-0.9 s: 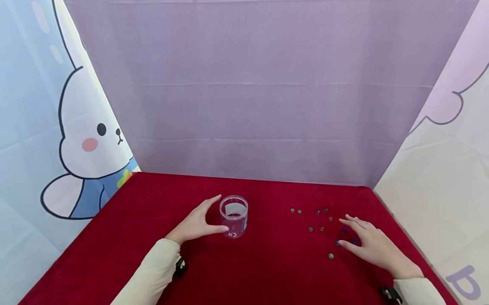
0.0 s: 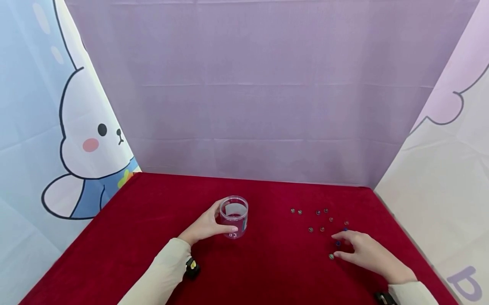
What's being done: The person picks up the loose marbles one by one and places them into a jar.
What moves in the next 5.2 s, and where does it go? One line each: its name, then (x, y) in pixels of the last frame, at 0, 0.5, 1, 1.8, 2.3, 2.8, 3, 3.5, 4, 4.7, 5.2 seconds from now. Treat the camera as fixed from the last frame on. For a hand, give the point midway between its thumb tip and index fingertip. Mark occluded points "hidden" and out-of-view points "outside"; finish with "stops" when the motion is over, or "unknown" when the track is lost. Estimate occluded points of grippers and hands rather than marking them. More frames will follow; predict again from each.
greenish glass marble: (331, 257) (331, 257) (331, 256) (331, 256) (332, 254) (328, 247) (326, 244) (321, 238) (317, 234) (308, 226) (297, 220)
right hand: (332, 249) (328, 255) (329, 259) (329, 260) (330, 259) (326, 251) (324, 247) (320, 241) (316, 237) (306, 229) (296, 224)

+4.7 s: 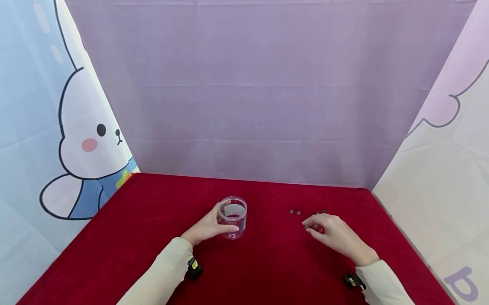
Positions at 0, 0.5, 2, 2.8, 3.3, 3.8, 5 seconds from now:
greenish glass marble: (306, 226) (296, 221) (266, 207) (249, 203) (243, 202) (239, 203) hidden
right hand: (305, 230) (295, 224) (263, 210) (247, 206) (240, 205) stops

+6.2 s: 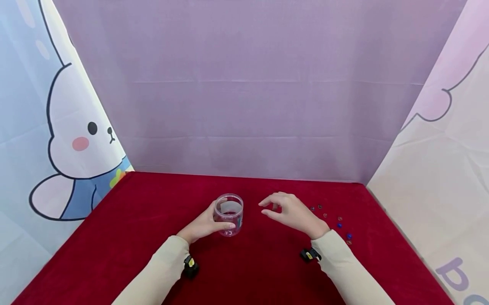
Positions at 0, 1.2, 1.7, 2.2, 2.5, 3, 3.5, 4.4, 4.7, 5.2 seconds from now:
blue glass marble: (332, 239) (332, 239) (332, 239) (332, 239) (332, 239) (332, 239) (332, 238) (330, 232) (329, 230) (326, 225)
right hand: (261, 212) (305, 221) (321, 228) (329, 234) (330, 239) (330, 243) (329, 242) (328, 236) (328, 233) (324, 228)

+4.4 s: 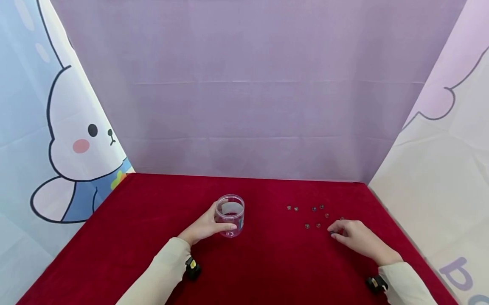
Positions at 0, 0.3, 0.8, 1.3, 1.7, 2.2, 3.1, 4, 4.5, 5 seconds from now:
blue glass marble: (332, 232) (331, 230) (328, 225) (324, 220) (319, 217) (313, 214) (297, 207) (276, 202) (267, 199) (256, 199)
right hand: (329, 236) (329, 233) (326, 228) (322, 224) (317, 220) (311, 217) (295, 210) (275, 204) (264, 202) (253, 202)

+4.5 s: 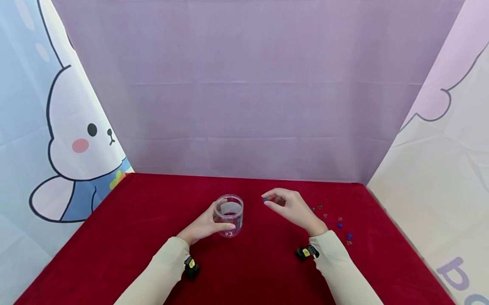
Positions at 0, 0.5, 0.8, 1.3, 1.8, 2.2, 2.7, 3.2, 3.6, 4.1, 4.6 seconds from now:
blue glass marble: (265, 199) (254, 199) (249, 198) (241, 199) (238, 199) (236, 199) (234, 200) hidden hidden hidden hidden
right hand: (263, 202) (252, 202) (246, 201) (238, 202) (235, 203) (233, 203) (231, 203) (232, 203) (235, 201) (244, 202) (256, 207)

